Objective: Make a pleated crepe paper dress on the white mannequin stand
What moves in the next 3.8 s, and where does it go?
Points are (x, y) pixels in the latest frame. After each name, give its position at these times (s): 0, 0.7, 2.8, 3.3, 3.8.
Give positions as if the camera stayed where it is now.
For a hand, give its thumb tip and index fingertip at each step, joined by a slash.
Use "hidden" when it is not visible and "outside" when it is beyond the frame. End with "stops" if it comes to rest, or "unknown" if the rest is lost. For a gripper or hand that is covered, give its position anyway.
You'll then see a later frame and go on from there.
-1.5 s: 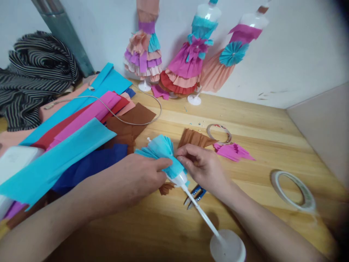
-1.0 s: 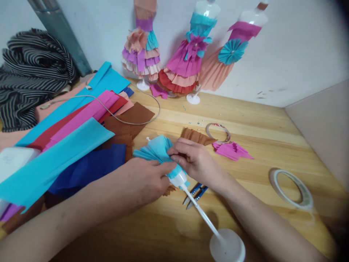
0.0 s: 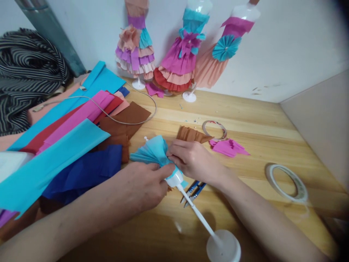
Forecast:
white mannequin stand: (181, 189) (179, 191) (181, 192) (186, 186) (188, 167)
turquoise pleated crepe paper: (156, 154) (161, 156) (163, 158) (169, 154) (173, 138)
right hand: (171, 154)/(172, 162) (176, 156)/(179, 159) (173, 161)/(175, 162) (183, 146)/(175, 148) (187, 141)/(189, 146)

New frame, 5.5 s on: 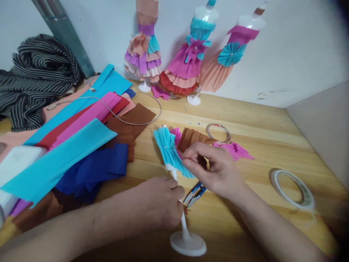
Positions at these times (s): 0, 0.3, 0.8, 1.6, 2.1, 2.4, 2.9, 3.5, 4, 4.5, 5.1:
white mannequin stand: (174, 178) (170, 178) (173, 181) (175, 181) (175, 181) (176, 181) (175, 182) (175, 181) (166, 180) (179, 190) (179, 190)
turquoise pleated crepe paper: (170, 149) (171, 142) (169, 148) (173, 142) (173, 144) (173, 141) (175, 143) (187, 143) (187, 148) (184, 152) (193, 141)
left hand: (180, 210)/(170, 207) (176, 219)/(168, 216) (179, 222)/(174, 216) (178, 223)/(175, 213) (181, 224)/(175, 213) (179, 222)/(174, 212) (179, 225)/(171, 220) (176, 222)/(171, 216) (167, 223)/(161, 218) (156, 205)/(157, 208) (170, 165)/(171, 172)
right hand: (183, 160)/(186, 167) (176, 171)/(167, 163) (169, 166)/(179, 167) (182, 153)/(183, 161) (172, 157)/(176, 146) (179, 150)/(178, 154) (180, 149)/(179, 154) (201, 145)/(198, 148) (207, 148)/(204, 153) (203, 155)/(206, 165) (181, 176)/(178, 164)

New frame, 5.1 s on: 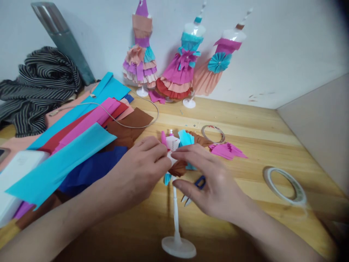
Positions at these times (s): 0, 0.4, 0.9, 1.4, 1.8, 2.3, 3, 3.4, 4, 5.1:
white mannequin stand: (175, 191) (175, 191) (175, 191) (175, 191) (175, 191) (175, 191) (175, 184) (170, 183) (161, 183) (162, 188)
brown pleated crepe paper: (177, 167) (167, 145) (169, 157) (164, 172) (169, 165) (177, 146) (201, 136) (202, 134) (192, 140) (168, 152)
left hand: (166, 164)/(167, 170) (169, 150)/(161, 157) (173, 159)/(169, 165) (176, 165)/(171, 169) (177, 164)/(172, 165) (177, 160)/(173, 155) (174, 189)/(182, 187) (164, 189)/(167, 191) (162, 190)/(155, 187) (171, 182)/(175, 183)
right hand: (176, 173)/(173, 163) (176, 163)/(176, 160) (170, 167)/(173, 161) (177, 164)/(166, 161) (183, 158)/(173, 161) (179, 155)/(181, 156) (197, 141)/(203, 144) (196, 140)/(202, 145) (189, 144)/(195, 149) (177, 160)/(175, 164)

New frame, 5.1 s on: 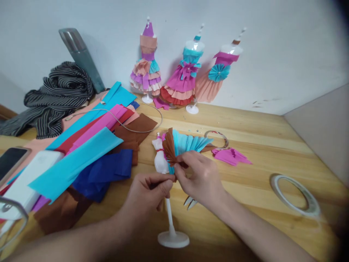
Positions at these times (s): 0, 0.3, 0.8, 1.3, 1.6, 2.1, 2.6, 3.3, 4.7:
brown pleated crepe paper: (171, 154) (171, 155) (172, 156) (174, 161) (174, 166) (157, 165) (160, 170) (168, 172) (171, 182)
left hand: (174, 182)/(177, 184) (173, 176)/(179, 175) (171, 175)/(180, 179) (171, 176)/(171, 175) (168, 181)/(166, 186) (163, 173)/(163, 176) (169, 180)/(168, 177) (162, 175)/(162, 179) (173, 186)/(172, 202)
right hand: (180, 163)/(177, 167) (178, 164)/(178, 169) (177, 166)/(179, 174) (175, 173)/(171, 180) (176, 180)/(174, 191) (168, 175)/(165, 177) (164, 179)/(168, 178) (160, 179)/(164, 176) (187, 171)/(182, 169)

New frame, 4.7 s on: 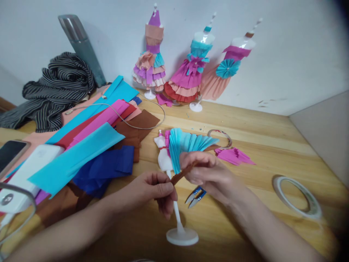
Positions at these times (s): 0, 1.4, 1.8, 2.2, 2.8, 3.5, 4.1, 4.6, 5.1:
brown pleated crepe paper: (174, 180) (172, 166) (173, 181) (171, 171) (171, 165) (175, 174) (178, 178) (177, 181) (175, 178)
left hand: (177, 185)/(174, 201) (173, 184)/(175, 191) (170, 171)/(180, 194) (176, 177)/(174, 185) (168, 178)/(169, 179) (176, 186)/(172, 187) (173, 183)/(174, 190) (174, 184)/(175, 189) (173, 178)/(174, 189)
right hand: (193, 171)/(186, 168) (166, 174)/(177, 175) (174, 179)/(175, 180) (171, 175)/(172, 174) (185, 158)/(182, 169) (179, 160)/(180, 167) (183, 175)/(180, 169) (181, 173)/(177, 172) (195, 159)/(192, 153)

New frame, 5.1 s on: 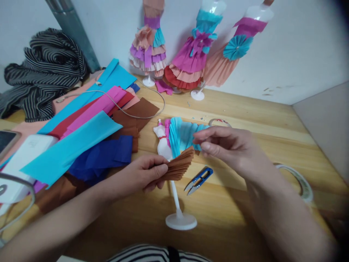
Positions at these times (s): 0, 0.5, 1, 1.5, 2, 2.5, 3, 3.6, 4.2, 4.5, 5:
white mannequin stand: (172, 182) (172, 182) (172, 182) (172, 182) (172, 182) (172, 182) (172, 182) (171, 176) (182, 164) stops
brown pleated crepe paper: (174, 167) (180, 177) (178, 176) (176, 181) (176, 183) (168, 190) (164, 182) (161, 174) (164, 186) (163, 191) (163, 187)
left hand: (173, 167)/(174, 178) (173, 178)/(175, 185) (172, 175)/(170, 187) (173, 178)/(172, 188) (178, 178)/(171, 189) (179, 178)/(171, 187) (169, 171)/(168, 178) (165, 163)/(161, 173) (164, 176)/(156, 188) (163, 180)/(158, 192) (162, 177)/(156, 187)
right hand: (196, 147)/(193, 142) (182, 182)/(169, 162) (182, 173)/(178, 174) (184, 168)/(182, 173) (186, 169)/(180, 175) (184, 169)/(178, 175) (177, 165)/(171, 172) (173, 213)/(184, 213) (194, 180)/(196, 188) (169, 185)/(170, 185) (172, 178)/(172, 184)

